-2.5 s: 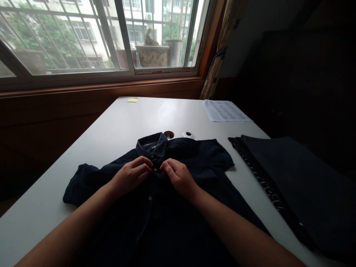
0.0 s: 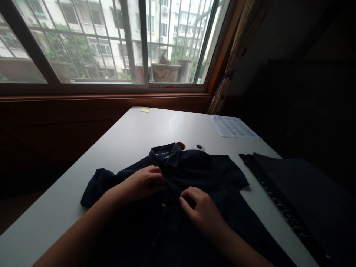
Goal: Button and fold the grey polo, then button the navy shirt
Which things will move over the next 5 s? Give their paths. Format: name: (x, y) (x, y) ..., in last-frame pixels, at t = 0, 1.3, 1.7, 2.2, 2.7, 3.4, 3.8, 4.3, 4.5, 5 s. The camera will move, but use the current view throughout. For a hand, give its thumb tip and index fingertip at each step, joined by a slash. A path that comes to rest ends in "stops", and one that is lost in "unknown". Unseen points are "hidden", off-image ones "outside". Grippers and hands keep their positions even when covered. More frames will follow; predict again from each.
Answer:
navy short-sleeved button shirt: (169, 211) (175, 210) (176, 210) (178, 212) stops
left hand: (162, 189)/(164, 189) (165, 202)/(164, 207) (171, 207)/(172, 208) (175, 203)/(173, 207) (174, 203)/(173, 206) (172, 205)/(173, 205) (172, 204)/(176, 202) (171, 202)/(172, 204) (170, 202)/(171, 204) (171, 203)/(175, 203)
right hand: (183, 199)/(182, 203) (186, 192)/(186, 196) (182, 199)/(182, 202) (180, 200)/(178, 204) (182, 195)/(180, 206) (179, 203)/(178, 204) stops

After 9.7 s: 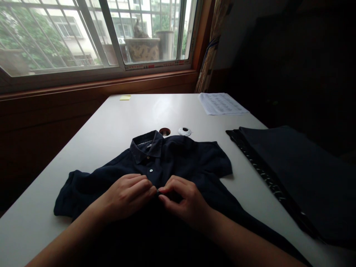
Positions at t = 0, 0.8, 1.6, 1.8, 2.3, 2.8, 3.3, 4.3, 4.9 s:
navy short-sleeved button shirt: (157, 205) (157, 206) (156, 208) (157, 208) (155, 210) stops
left hand: (153, 193)/(151, 197) (151, 195)/(153, 196) (150, 197)/(153, 201) (149, 198)/(151, 202) (148, 198)/(150, 200) (149, 197)/(150, 201) (148, 198)/(149, 201) (143, 181)/(144, 186) (140, 174)/(145, 174)
right hand: (161, 198)/(162, 196) (160, 193)/(160, 194) (159, 196)/(158, 195) (158, 197)/(157, 195) (159, 203)/(158, 200) (156, 203)/(156, 200) (158, 204)/(156, 197) (158, 201)/(156, 200) (159, 201)/(156, 200)

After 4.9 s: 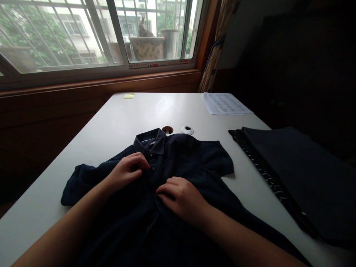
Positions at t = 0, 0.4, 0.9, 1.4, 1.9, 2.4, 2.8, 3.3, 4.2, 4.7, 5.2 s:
navy short-sleeved button shirt: (155, 204) (155, 204) (156, 203) (158, 203) (162, 200) (165, 192) (165, 181) (166, 180) (168, 184) (168, 182) (168, 186)
left hand: (143, 170)/(148, 170) (143, 169)/(147, 171) (142, 167)/(148, 169) (140, 165)/(142, 166) (147, 167)/(151, 159) (150, 160)/(152, 148) (152, 148)/(153, 138) unknown
right hand: (161, 196)/(158, 195) (161, 196)/(158, 194) (161, 195)/(157, 194) (164, 188)/(160, 189) (196, 159)/(192, 156) (195, 153)/(191, 142) (195, 142)/(192, 134) (198, 138)/(194, 133) (199, 185)/(192, 181) (199, 160)/(198, 159) (195, 170)/(196, 159)

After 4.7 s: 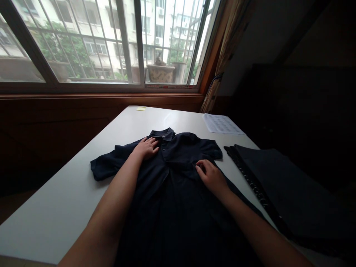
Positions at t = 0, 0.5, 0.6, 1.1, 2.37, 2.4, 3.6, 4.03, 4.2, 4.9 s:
left hand: (159, 148)/(159, 141) (158, 154)/(164, 152) (160, 162)/(166, 160) (161, 187)/(166, 179) (165, 184)/(168, 183) (165, 184)/(168, 183) (166, 184)/(176, 176) (165, 183)/(175, 176) (165, 183)/(174, 178) (164, 184)/(173, 180)
right hand: (198, 167)/(197, 166) (194, 174)/(196, 165) (196, 174)/(196, 166) (195, 174)/(193, 174) (193, 180)/(185, 177) (192, 180)/(185, 177) (188, 184)/(184, 178) (188, 183)/(182, 179) (187, 183)/(183, 180) (186, 189)/(182, 183)

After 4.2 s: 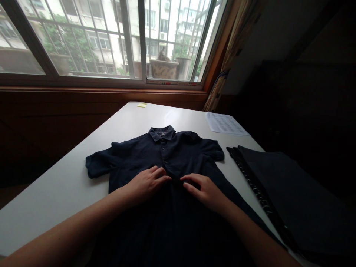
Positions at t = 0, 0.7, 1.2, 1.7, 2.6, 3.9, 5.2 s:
left hand: (162, 183)/(171, 178) (161, 185)/(171, 180) (163, 184)/(165, 180) (162, 182)/(160, 185) (166, 184)/(163, 187) (166, 185)/(161, 190) (166, 186)/(167, 186)
right hand: (185, 185)/(181, 181) (183, 191)/(180, 184) (180, 188)/(176, 185) (178, 178)/(177, 179) (174, 178)/(172, 182) (171, 185)/(169, 183) (169, 188)/(168, 185)

